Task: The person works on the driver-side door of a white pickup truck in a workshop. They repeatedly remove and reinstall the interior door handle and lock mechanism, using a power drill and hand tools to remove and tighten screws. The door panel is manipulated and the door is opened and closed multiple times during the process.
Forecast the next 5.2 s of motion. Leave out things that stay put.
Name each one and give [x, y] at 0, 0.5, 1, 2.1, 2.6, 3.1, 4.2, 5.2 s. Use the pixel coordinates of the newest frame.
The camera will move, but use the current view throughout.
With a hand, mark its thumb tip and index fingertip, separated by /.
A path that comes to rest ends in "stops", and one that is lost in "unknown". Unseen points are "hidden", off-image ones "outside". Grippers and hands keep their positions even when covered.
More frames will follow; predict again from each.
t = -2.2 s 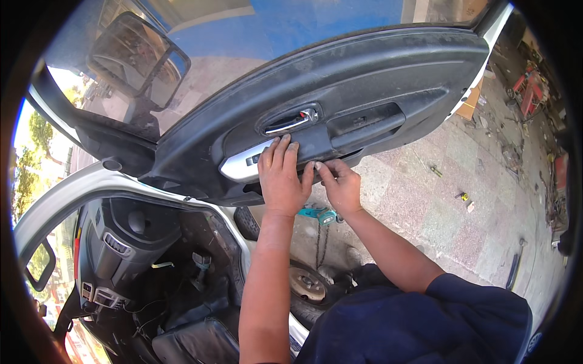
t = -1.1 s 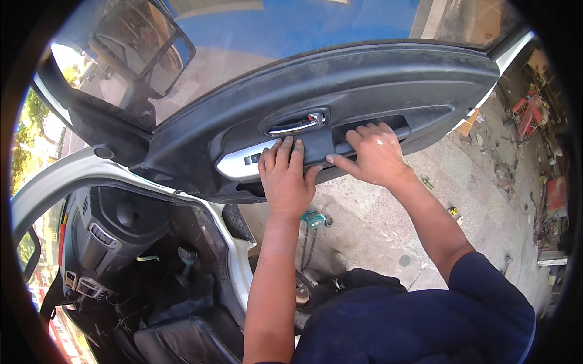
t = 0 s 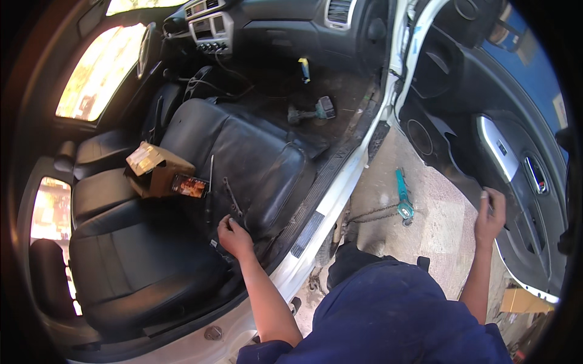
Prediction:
white truck door with dark gray panel: [524, 182] [524, 182] [524, 182] [524, 182] [524, 182] [524, 174] [516, 167] [509, 165]
small black push clip: hidden hidden [218, 217] [442, 218] [522, 279] [530, 267] stops
left hand: [230, 220]/[228, 216] [231, 219]/[226, 214] [219, 216]/[216, 211] [457, 228]/[459, 225] [513, 267]/[521, 268] [523, 244]/[533, 232] [522, 247]/[533, 231] [522, 252]/[532, 230]
right hand: [486, 195]/[487, 191] [443, 226]/[444, 226] [436, 240]/[436, 239] [462, 239]/[463, 232] [529, 298]/[532, 296] [539, 290]/[541, 290] [540, 287]/[541, 288] [541, 285]/[540, 289]

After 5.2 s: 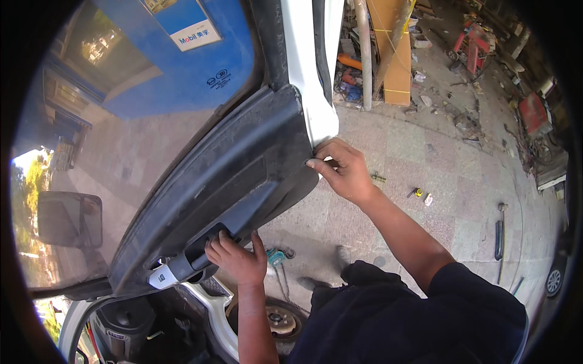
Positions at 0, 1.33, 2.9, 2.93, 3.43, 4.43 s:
white truck door with dark gray panel: [185, 235] [215, 168] [176, 211] [177, 211] [177, 214] [180, 215]
small black push clip: [307, 163] hidden [308, 135] stops
left hand: [253, 233]/[222, 229] outside [219, 250]/[202, 238] stops
right hand: [310, 163]/[319, 159] [315, 257]/[319, 257] [301, 208]/[302, 204] [300, 207]/[301, 203] [295, 204]/[296, 199] [295, 201]/[296, 201]

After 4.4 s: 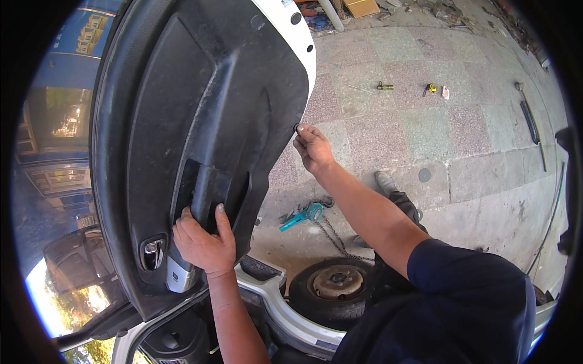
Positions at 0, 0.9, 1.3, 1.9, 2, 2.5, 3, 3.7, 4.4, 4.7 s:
white truck door with dark gray panel: [169, 196] [165, 195] [165, 197] [172, 233] stops
small dark square plastic cover: hidden hidden hidden hidden hidden hidden hidden [278, 360] [259, 272] [252, 256]
left hand: [219, 205]/[189, 206] [219, 205]/[187, 207] [219, 206]/[187, 208] [265, 258]/[234, 254] [286, 295]/[269, 294] outside outside outside/[280, 362] [260, 285]/[259, 273] [257, 272]/[251, 259]
right hand: [298, 127]/[300, 127] [295, 127]/[293, 133] [294, 127]/[290, 131] [345, 147]/[342, 158] [362, 157]/[361, 166] [329, 195]/[335, 197] [343, 210]/[349, 208] [301, 277]/[292, 275] [272, 272]/[250, 267] [266, 253]/[244, 246]

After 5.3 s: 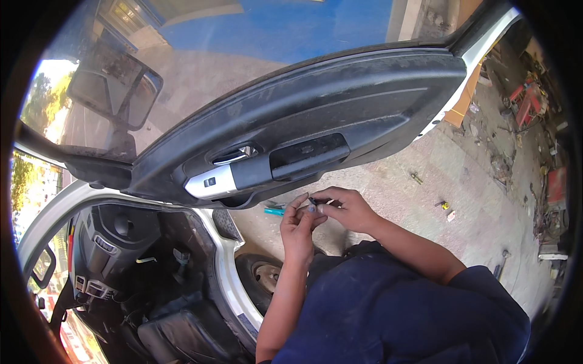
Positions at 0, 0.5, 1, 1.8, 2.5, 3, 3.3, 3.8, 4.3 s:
small dark square plastic cover: [313, 202] [321, 193] [326, 191] [313, 173] [310, 174] [315, 173] hidden hidden hidden
left hand: [310, 208]/[308, 196] [316, 205]/[312, 192] [323, 201]/[318, 193] [309, 178]/[311, 177] [306, 183]/[303, 179] [294, 168]/[296, 158] [305, 172]/[301, 158] [310, 182]/[303, 154] [312, 183]/[303, 153]
right hand: [322, 207]/[313, 197] [330, 190]/[321, 193] [334, 186]/[325, 191] [320, 176]/[318, 172] [317, 176]/[316, 174] [317, 171]/[315, 173] [316, 168]/[310, 171] [315, 168]/[309, 167] [318, 168]/[315, 161]

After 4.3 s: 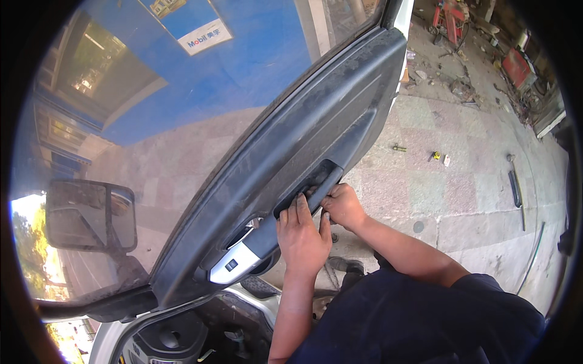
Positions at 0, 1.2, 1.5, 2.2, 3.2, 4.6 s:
white truck door with dark gray panel: [264, 209] [262, 209] [261, 206] [253, 204] [252, 210] [267, 206]
left hand: [324, 217]/[301, 196] [321, 216]/[302, 198] [292, 199]/[287, 199] [295, 199]/[280, 211] [295, 200]/[287, 212] [340, 183]/[308, 186]
right hand: [319, 198]/[313, 194] [317, 197]/[319, 197] [312, 198]/[311, 199] [311, 215]/[301, 216] [315, 226]/[298, 214] [331, 194]/[315, 183]

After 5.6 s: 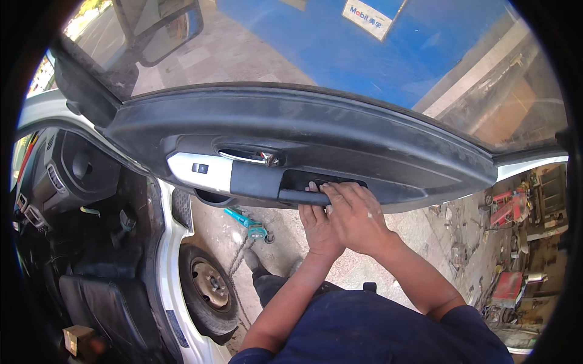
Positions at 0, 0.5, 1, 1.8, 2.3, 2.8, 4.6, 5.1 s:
white truck door with dark gray panel: [281, 162] [280, 165] [280, 167] [286, 161] [271, 158] [283, 114] hidden hidden
left hand: [344, 212]/[322, 188] [344, 213]/[323, 190] [341, 214]/[324, 190] [336, 214]/[327, 188] [319, 231]/[318, 203] [299, 264]/[304, 251] [467, 197]/[464, 195] [478, 187]/[474, 187]
right hand: [331, 211]/[329, 186] [320, 212]/[327, 187] [323, 210]/[330, 186] [325, 208]/[332, 182] [357, 259]/[359, 249] [363, 337]/[357, 338] [466, 270]/[462, 271] [490, 254]/[487, 255]

